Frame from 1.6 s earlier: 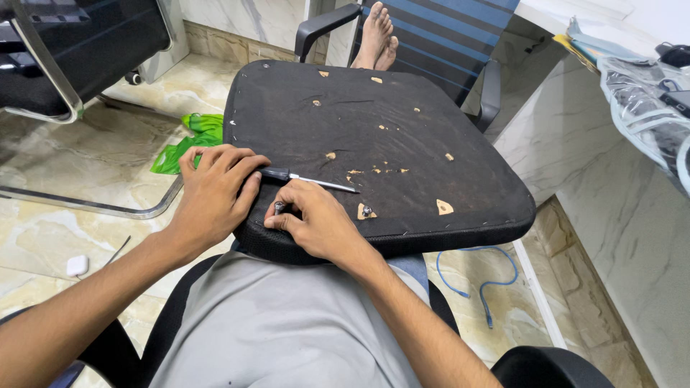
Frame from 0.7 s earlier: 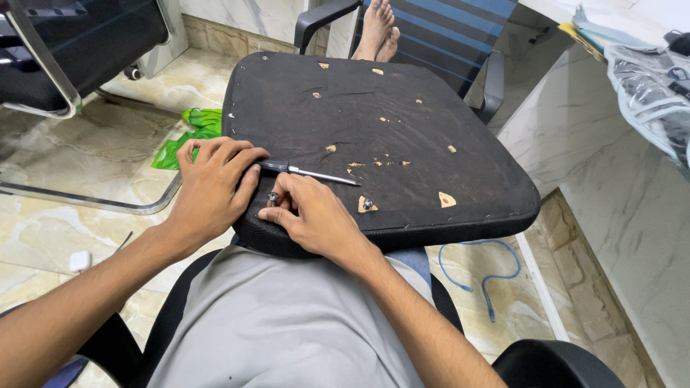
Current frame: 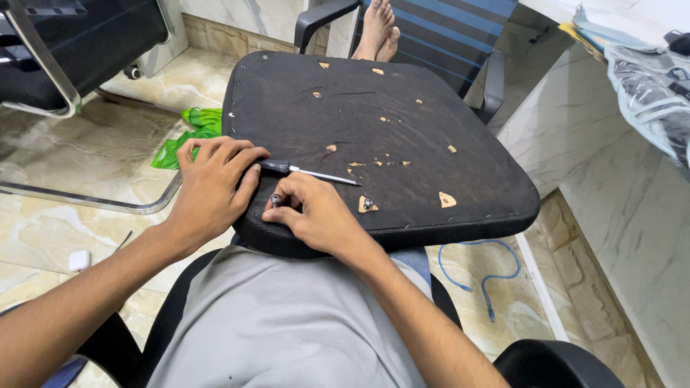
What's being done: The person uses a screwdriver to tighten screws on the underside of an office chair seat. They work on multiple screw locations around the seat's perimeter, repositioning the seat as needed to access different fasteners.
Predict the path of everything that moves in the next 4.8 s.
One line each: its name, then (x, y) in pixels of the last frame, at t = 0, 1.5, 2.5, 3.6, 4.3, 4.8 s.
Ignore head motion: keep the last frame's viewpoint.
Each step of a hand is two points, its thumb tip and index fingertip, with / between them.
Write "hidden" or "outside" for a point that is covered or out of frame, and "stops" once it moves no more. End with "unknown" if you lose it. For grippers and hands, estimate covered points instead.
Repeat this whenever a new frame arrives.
right hand: (263, 216)/(274, 209) (260, 222)/(268, 212) (263, 233)/(284, 210) (265, 230)/(285, 211) (259, 219)/(268, 209) (257, 224)/(265, 209)

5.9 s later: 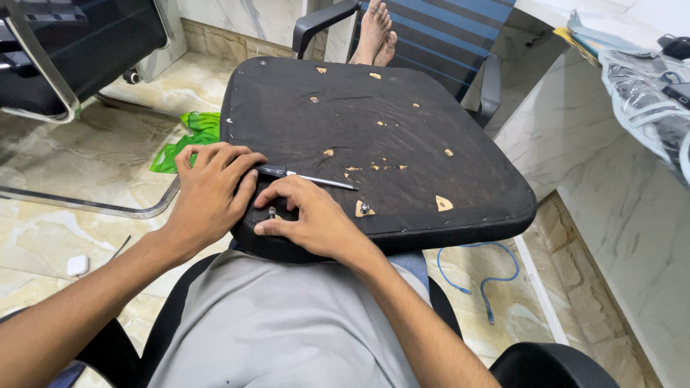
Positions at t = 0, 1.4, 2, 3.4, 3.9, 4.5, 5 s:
right hand: (261, 231)/(268, 208) (265, 219)/(274, 207) stops

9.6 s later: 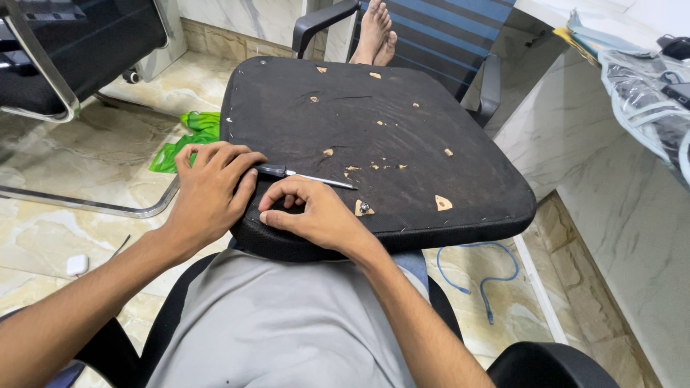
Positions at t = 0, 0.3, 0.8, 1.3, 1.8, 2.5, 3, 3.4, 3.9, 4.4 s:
right hand: (266, 220)/(270, 212) (264, 218)/(269, 211) (267, 218)/(272, 210) (270, 218)/(269, 210) (267, 218)/(269, 212) (268, 213)/(271, 209) (267, 217)/(271, 208) (264, 217)/(268, 209) (270, 218)/(273, 207) (301, 188)/(300, 160)

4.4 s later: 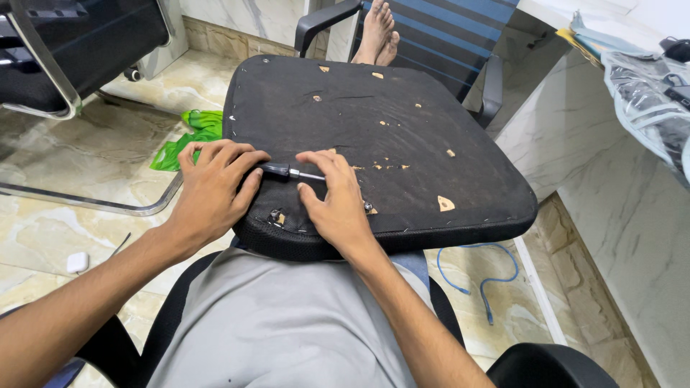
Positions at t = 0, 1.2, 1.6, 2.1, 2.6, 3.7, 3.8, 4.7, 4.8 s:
black-handled screwdriver: (294, 174) (301, 104) (288, 108) (248, 117) (276, 110) (258, 111) (262, 112) (285, 109) (282, 111)
left hand: (259, 176)/(263, 158) (275, 202)/(272, 198) (276, 201)/(272, 202) (285, 214)/(277, 210) (279, 213)/(285, 205) (280, 208)/(289, 212) stops
right hand: (302, 187)/(301, 159) (288, 149)/(273, 144) (284, 158)/(265, 155) (262, 174)/(255, 170) (267, 172)/(266, 169) (271, 176)/(257, 172) (270, 173)/(259, 171) (282, 170)/(266, 169) (274, 169)/(265, 168)

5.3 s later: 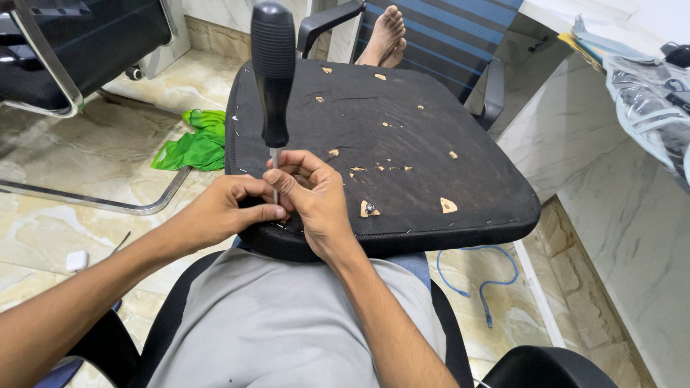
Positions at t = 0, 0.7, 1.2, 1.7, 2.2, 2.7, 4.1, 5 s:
black-handled screwdriver: (275, 111) (291, 116) (266, 117) (269, 117) (275, 112) (249, 113) (276, 119) (279, 118)
right hand: (272, 172)/(273, 161) (279, 171)/(266, 171) (270, 174)/(264, 170) (268, 174)/(266, 169) (277, 174)/(263, 169) (268, 176)/(260, 165) (272, 174)/(269, 174) (269, 171)/(266, 172)

